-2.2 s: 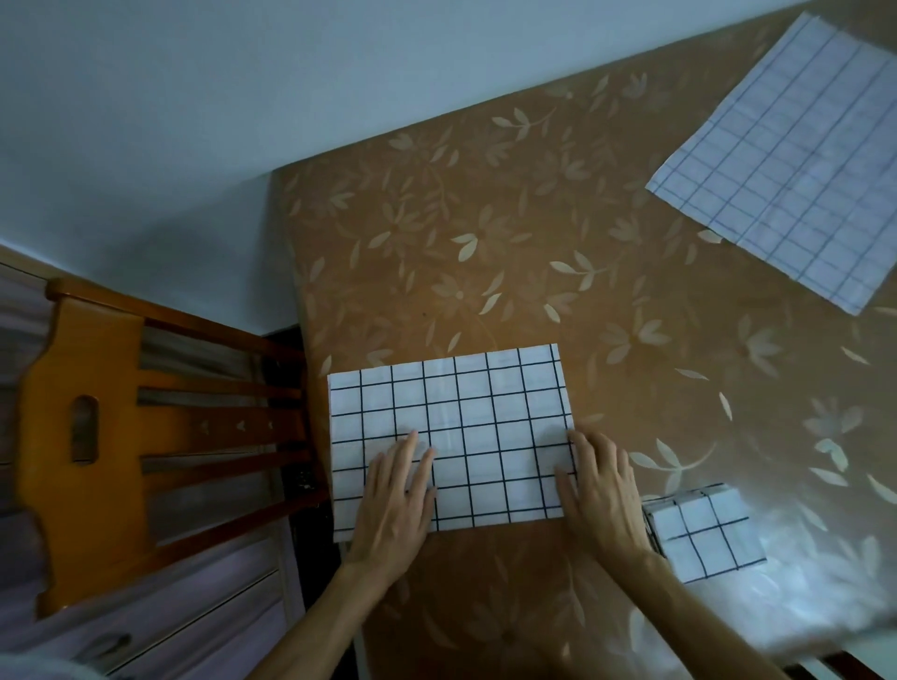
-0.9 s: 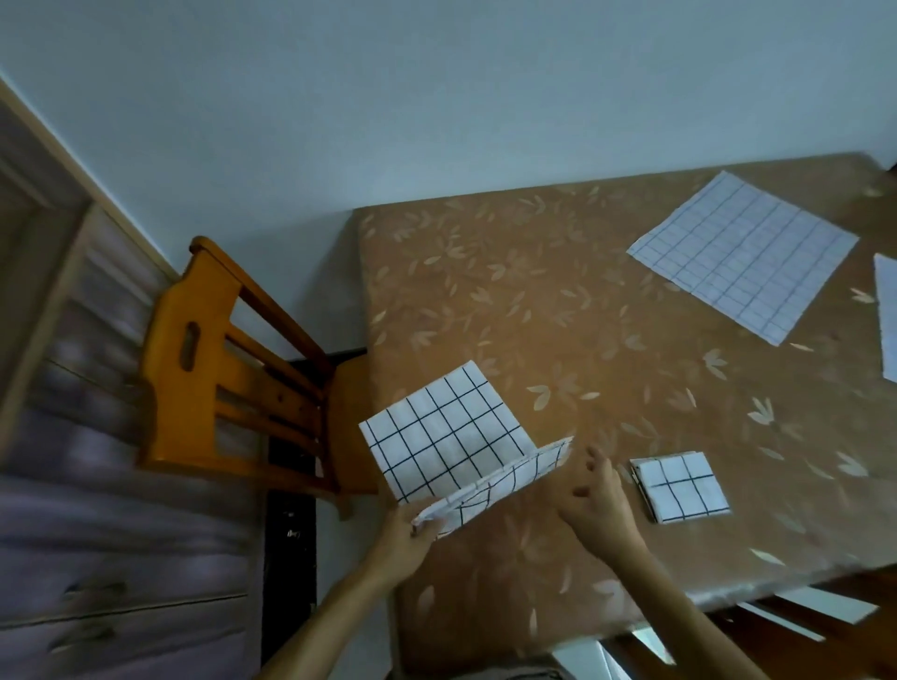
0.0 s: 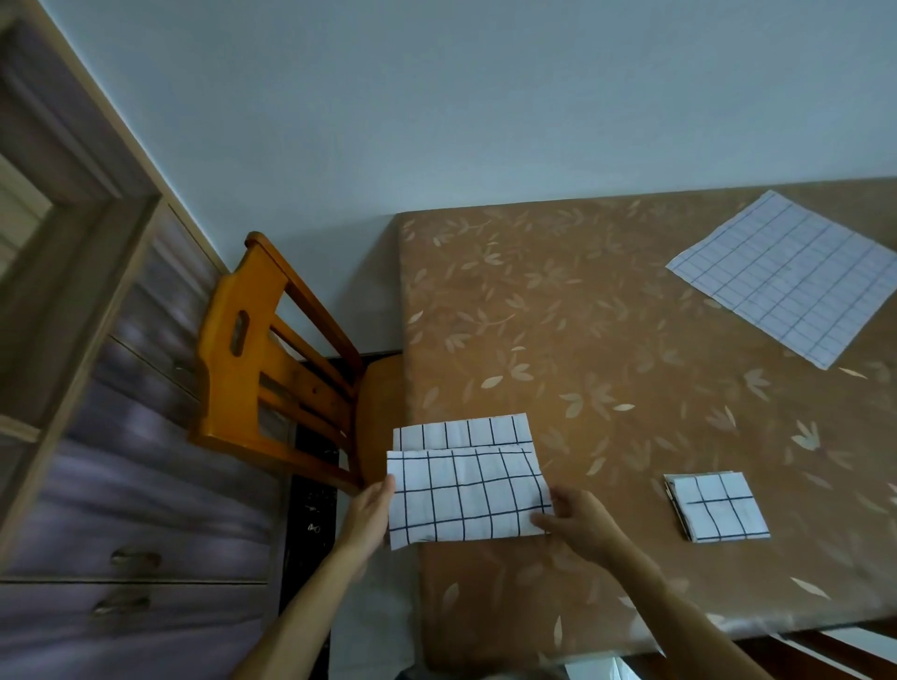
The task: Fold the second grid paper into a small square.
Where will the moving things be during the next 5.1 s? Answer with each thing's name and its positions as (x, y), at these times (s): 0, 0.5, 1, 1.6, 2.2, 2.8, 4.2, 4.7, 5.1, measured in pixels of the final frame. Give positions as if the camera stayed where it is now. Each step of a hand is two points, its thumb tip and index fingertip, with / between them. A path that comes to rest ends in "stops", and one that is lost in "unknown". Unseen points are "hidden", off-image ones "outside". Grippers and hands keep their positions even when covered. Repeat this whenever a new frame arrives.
white cloth with black grid: (467, 484) (467, 479) (471, 478) (476, 476) (471, 474) (457, 478) (491, 515) stops
left hand: (394, 473)/(399, 484) (400, 520)/(384, 496) (404, 510)/(394, 502) (417, 511)/(408, 517) (417, 509)/(405, 518) (441, 536)/(442, 539) (441, 548)/(434, 555) (447, 529)/(434, 521) (482, 540)/(502, 494)
right hand: (532, 519)/(535, 509) (530, 486)/(536, 477) (534, 478)/(544, 466) (438, 511)/(438, 471) (502, 486)/(509, 455) (468, 541)/(465, 501) (547, 544)/(556, 530) (548, 542)/(559, 531) (548, 538)/(564, 527)

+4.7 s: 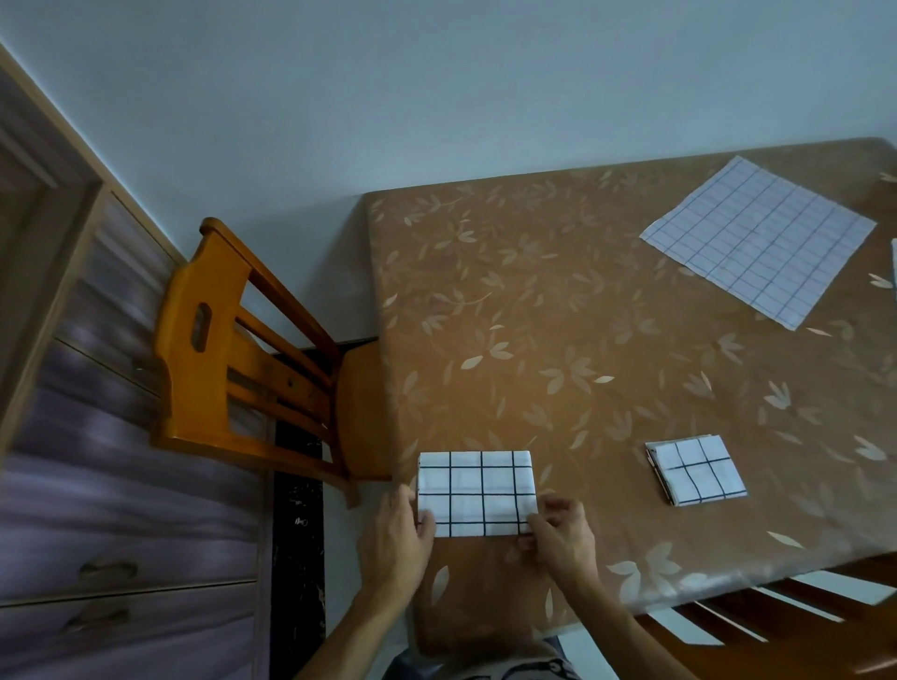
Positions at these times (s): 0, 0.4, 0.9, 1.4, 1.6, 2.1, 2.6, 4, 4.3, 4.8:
left hand: (433, 513)/(420, 507) (470, 521)/(486, 474) (475, 516)/(471, 473) (472, 521)/(452, 466) (474, 521)/(456, 464) (461, 518)/(469, 491) (459, 538)/(470, 510) (455, 528)/(469, 475) (460, 521)/(470, 474) (463, 498)/(458, 455)
right hand: (535, 517)/(545, 506) (534, 513)/(549, 501) (480, 504)/(487, 465) (509, 490)/(516, 452) (512, 452)/(520, 444) (531, 490)/(535, 475) (530, 509)/(537, 488) (520, 474)/(534, 497) (527, 470)/(533, 482) (474, 487)/(482, 451)

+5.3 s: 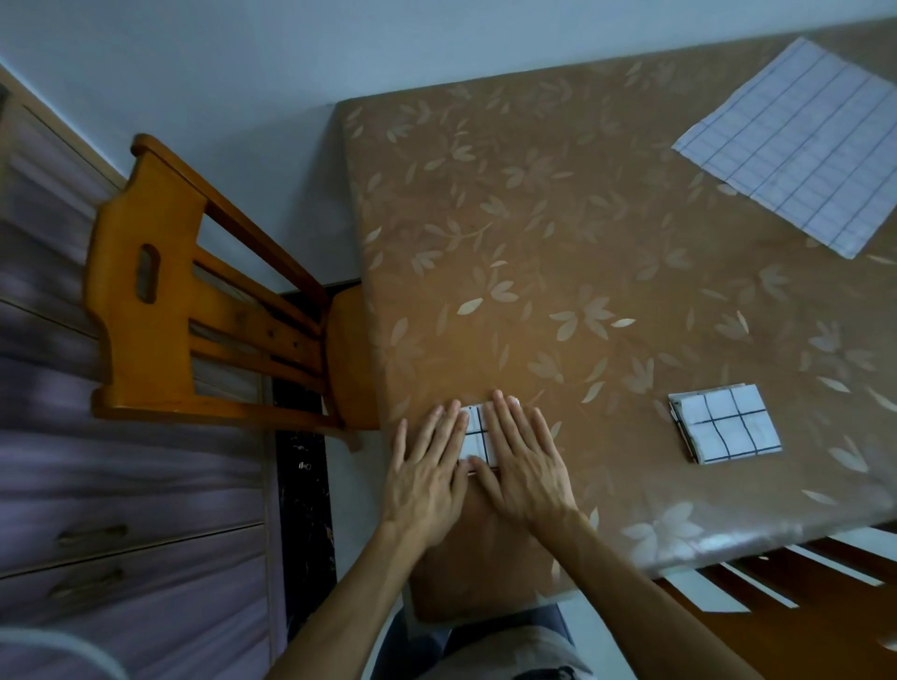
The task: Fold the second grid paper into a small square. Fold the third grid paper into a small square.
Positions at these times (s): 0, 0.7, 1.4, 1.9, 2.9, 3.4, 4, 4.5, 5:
white cloth with black grid: (809, 144) (809, 144) (809, 144) (809, 144) (809, 144) (809, 144) (809, 144) (821, 147) (836, 193)
left hand: (466, 460)/(458, 413) (467, 445)/(458, 404) (582, 455)/(556, 470) outside outside outside outside (840, 244)/(827, 219) outside
right hand: (476, 458)/(494, 412) (506, 432)/(514, 392) (720, 491)/(688, 474) outside outside outside outside outside outside

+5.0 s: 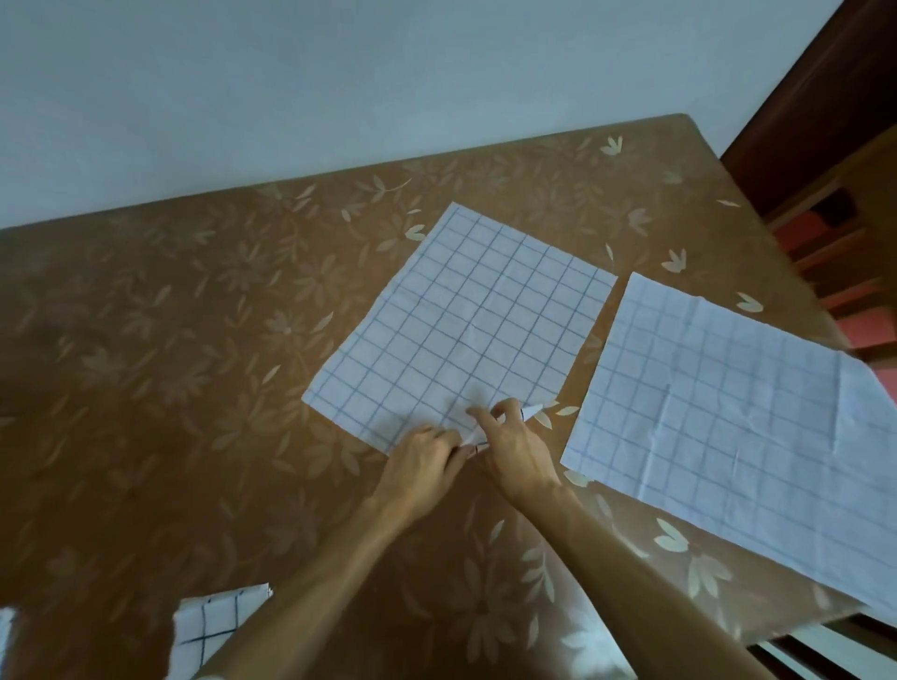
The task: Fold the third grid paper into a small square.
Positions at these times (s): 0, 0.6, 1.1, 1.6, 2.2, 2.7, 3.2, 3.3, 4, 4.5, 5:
white cloth with black grid: (462, 336) (502, 437) (499, 593) (498, 582) (490, 560) (487, 554) (490, 554) (488, 555) (489, 558) (496, 600) (449, 601)
left hand: (470, 444)/(454, 457) (366, 583)/(391, 564) outside (368, 676)/(340, 635) (372, 569)/(346, 534) (488, 609)/(471, 555) (492, 627)/(465, 565) (491, 626)/(466, 566) (498, 635)/(485, 578) outside/(538, 651) outside
right hand: (490, 446)/(475, 410) (594, 578)/(581, 554) outside/(657, 668) (613, 561)/(629, 551) (588, 510)/(596, 479) (508, 603)/(496, 555) (522, 599)/(527, 535) (552, 587)/(560, 525) (638, 633)/(643, 652) outside outside/(626, 608)

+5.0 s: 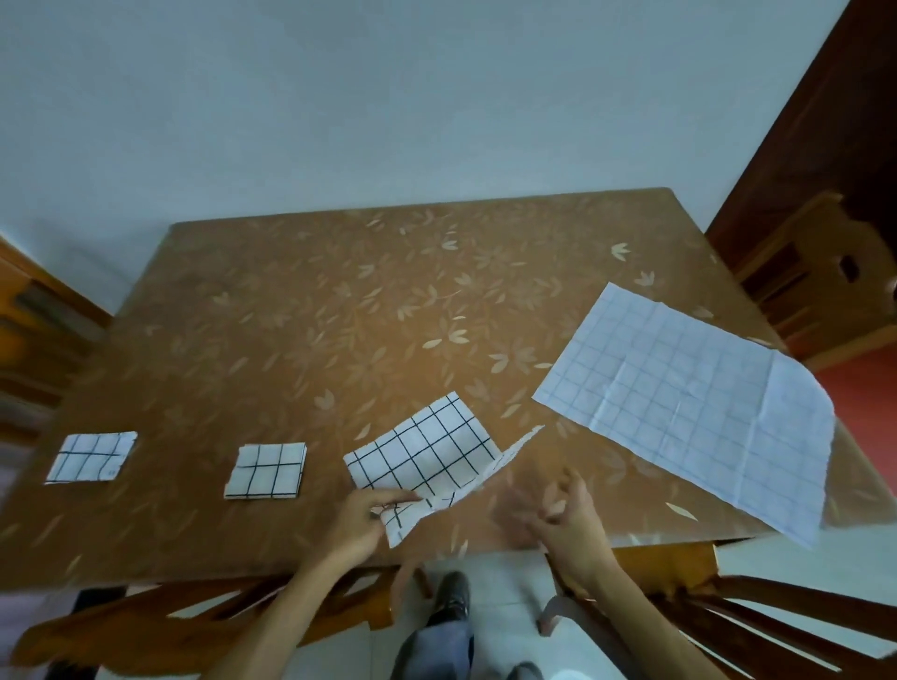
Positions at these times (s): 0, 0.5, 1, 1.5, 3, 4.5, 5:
white cloth with black grid: (432, 465) (404, 474) (414, 456) (436, 455) (434, 464) stops
left hand: (394, 516)/(423, 504) (347, 504)/(345, 514) (356, 485)/(356, 481) (380, 477)/(373, 482) (377, 522)/(372, 526) (417, 503)/(416, 462) (418, 502)/(416, 460)
right hand: (521, 521)/(557, 465) (463, 480)/(465, 455) (473, 480)/(471, 474) (500, 474)/(500, 483) (500, 481)/(510, 470) (427, 505)/(438, 464) (498, 502)/(488, 469)

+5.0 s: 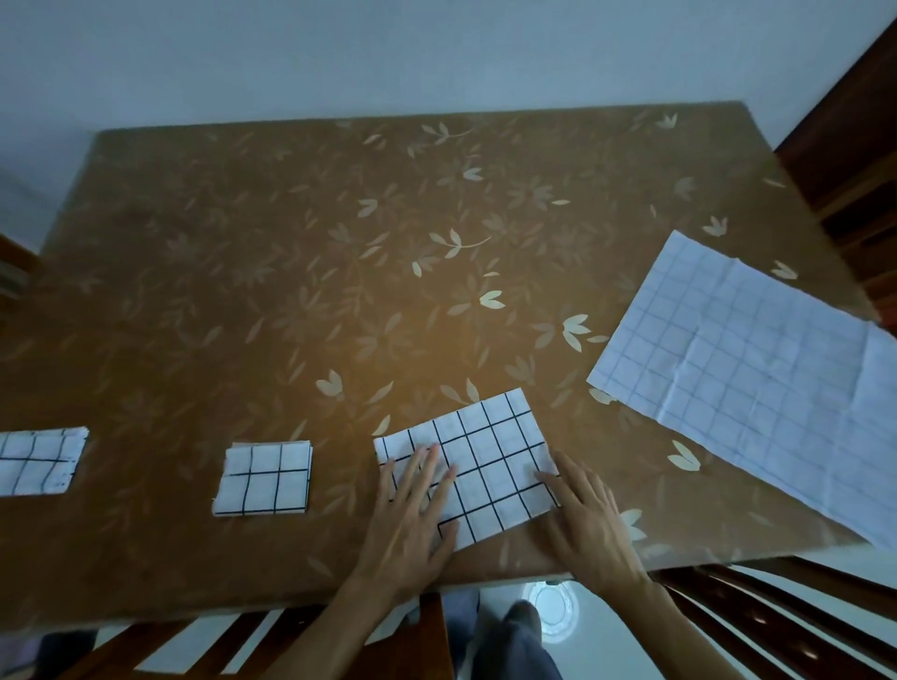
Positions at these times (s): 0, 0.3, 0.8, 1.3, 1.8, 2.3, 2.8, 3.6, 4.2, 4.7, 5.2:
white cloth with black grid: (468, 474) (461, 468) (498, 427) (512, 477) (515, 493) (506, 470) (494, 461) (490, 442) (493, 440) (503, 458) (494, 469)
left hand: (459, 521)/(451, 466) (512, 535)/(500, 484) (484, 444)/(485, 418) (473, 447)/(468, 431) (432, 455)/(459, 456) (441, 443)/(455, 423) (471, 472)/(467, 460) (478, 429)/(477, 429) (453, 433)/(459, 435) (447, 446)/(462, 444) (457, 448)/(458, 436)
right hand: (553, 516)/(539, 476) (544, 509)/(538, 494) (554, 431)/(601, 360) (563, 446)/(546, 437) (585, 448)/(562, 457) (564, 448)/(559, 424) (538, 432)/(530, 409) (522, 433)/(513, 428) (528, 451)/(517, 448) (540, 470)/(514, 462) (533, 459)/(529, 444)

